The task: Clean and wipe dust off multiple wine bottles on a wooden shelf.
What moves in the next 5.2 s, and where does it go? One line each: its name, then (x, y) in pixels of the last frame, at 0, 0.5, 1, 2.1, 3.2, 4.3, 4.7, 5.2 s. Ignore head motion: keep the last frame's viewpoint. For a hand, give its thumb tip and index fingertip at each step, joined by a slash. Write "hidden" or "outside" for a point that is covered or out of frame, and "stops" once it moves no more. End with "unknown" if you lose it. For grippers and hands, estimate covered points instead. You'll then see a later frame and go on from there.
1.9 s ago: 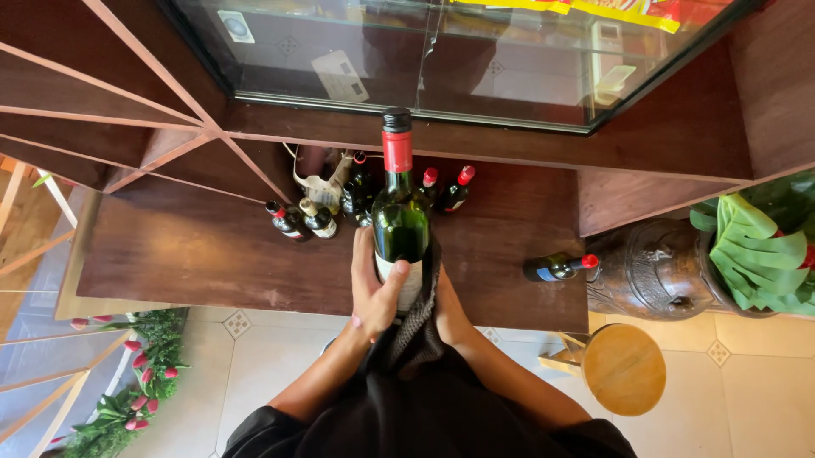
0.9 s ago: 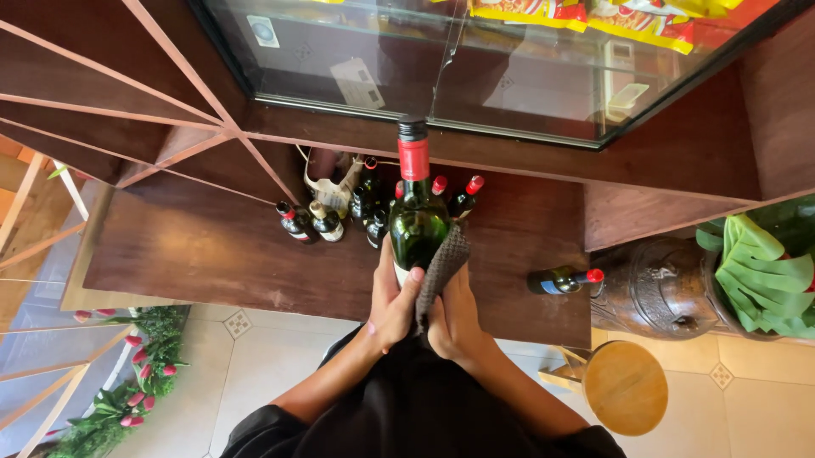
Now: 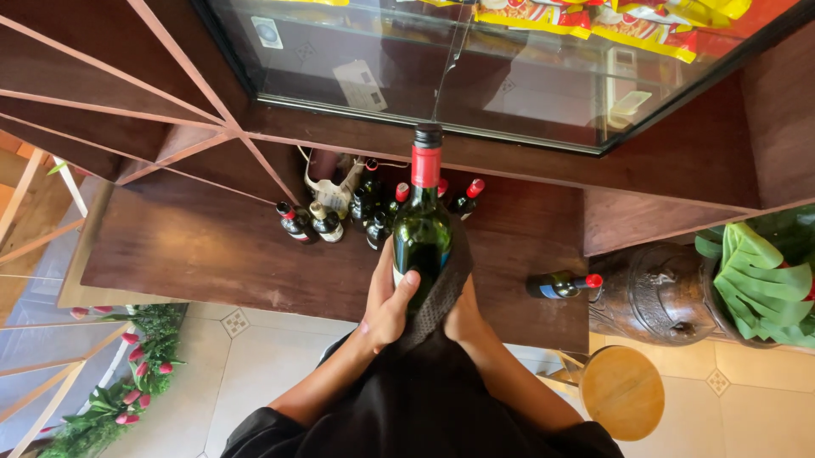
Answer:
green wine bottle with blue label and red neck: (422, 239) (426, 235) (420, 238) (428, 237) (397, 218) (423, 261) (412, 254) (370, 232)
dark grey cleaning cloth: (442, 293) (433, 279) (438, 266) (443, 270) (434, 291) (442, 275) (434, 303) (423, 305)
left hand: (418, 272)/(410, 226) (424, 266)/(418, 225) (424, 271)/(414, 229) (425, 266)/(422, 232) (386, 248)/(369, 204) (422, 299)/(408, 241) (412, 282)/(397, 231) (366, 253)/(368, 214)
right hand: (431, 262)/(434, 221) (428, 284)/(426, 233) (428, 271)/(450, 214) (433, 260)/(446, 205) (422, 292)/(429, 253) (440, 257)/(437, 222) (407, 269)/(424, 238) (420, 286)/(409, 254)

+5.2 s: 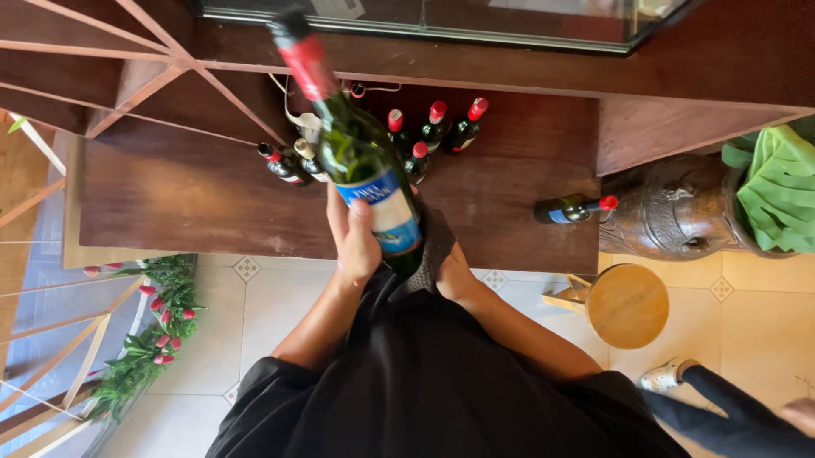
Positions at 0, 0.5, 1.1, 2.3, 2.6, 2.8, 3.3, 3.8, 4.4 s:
green wine bottle with blue label and red neck: (365, 176) (377, 157) (391, 193) (403, 200) (394, 181) (404, 186) (392, 194) (412, 192) (418, 187)
dark grey cleaning cloth: (430, 252) (410, 235) (469, 231) (435, 212) (421, 241) (422, 259) (416, 241) (424, 205) (429, 218)
left hand: (362, 201)/(363, 154) (368, 183)/(376, 155) (361, 198)/(392, 170) (381, 203)/(407, 186) (381, 182)/(400, 169) (390, 186)/(408, 169) (364, 199)/(394, 190) (382, 187)/(399, 165) (388, 191)/(405, 162)
right hand: (426, 233)/(413, 197) (398, 252)/(390, 198) (472, 231)/(452, 209) (429, 209)/(432, 205) (418, 258)/(416, 241) (420, 274)/(422, 254) (418, 257)/(420, 235) (423, 225)/(424, 212) (412, 238)/(411, 208)

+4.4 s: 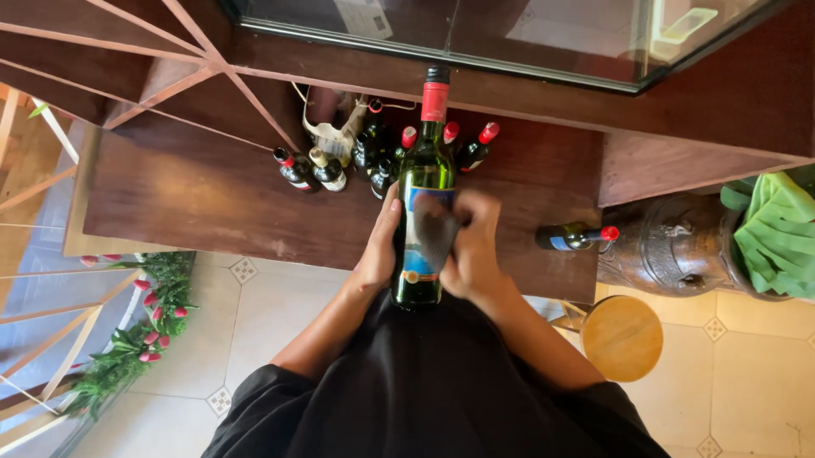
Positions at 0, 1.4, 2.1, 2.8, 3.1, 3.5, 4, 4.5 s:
green wine bottle with blue label and red neck: (425, 201) (319, 187) (384, 223) (400, 234) (404, 235) (389, 223) (384, 223) (361, 220)
dark grey cleaning cloth: (434, 232) (440, 240) (417, 248) (425, 277) (436, 262) (408, 263) (432, 216) (443, 260)
left hand: (397, 202)/(415, 176) (323, 199)/(339, 166) (356, 200)/(389, 201) (379, 205)/(409, 213) (396, 214)/(416, 225) (375, 208)/(405, 227) (380, 203)/(407, 197) (341, 200)/(370, 198)
right hand: (417, 249)/(418, 220) (467, 217)/(444, 195) (424, 245)/(423, 235) (438, 276)/(436, 271) (453, 259)/(450, 253) (402, 286)/(392, 270) (460, 215)/(441, 188) (451, 228)/(444, 224)

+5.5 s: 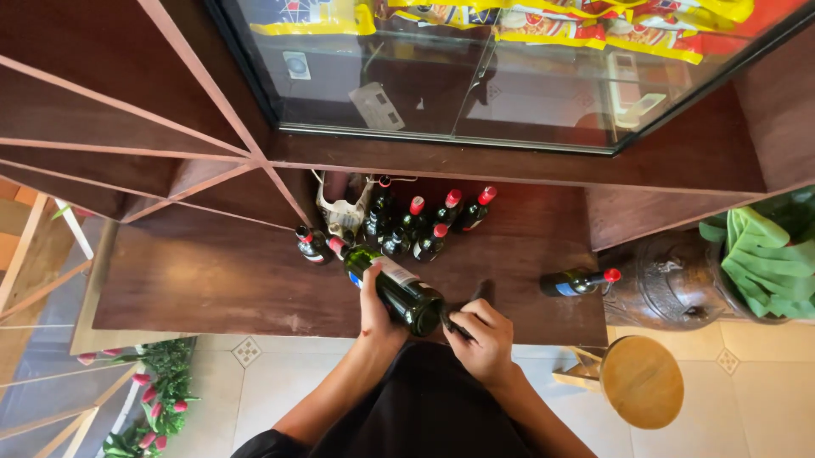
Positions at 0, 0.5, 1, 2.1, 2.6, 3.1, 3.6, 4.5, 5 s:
green wine bottle with blue label and red neck: (392, 288) (387, 288) (414, 295) (418, 295) (428, 297) (422, 297) (432, 300) (449, 272) (456, 273)
dark grey cleaning cloth: (466, 316) (430, 330) (451, 316) (449, 326) (462, 314) (475, 317) (491, 285) (457, 332) (463, 317)
left hand: (373, 263)/(405, 270) (366, 265)/(397, 269) (394, 270)/(426, 280) (397, 270)/(426, 278) (411, 272)/(441, 280) (402, 271)/(437, 281) (417, 271)/(441, 280) (440, 262)/(466, 281) (436, 266)/(470, 288)
right hand: (444, 320)/(450, 316) (419, 346)/(424, 336) (442, 320)/(453, 325) (440, 333)/(453, 333) (452, 318)/(463, 321) (470, 314)/(477, 310) (529, 284)/(527, 276) (476, 347)/(454, 343) (479, 338)/(443, 316)

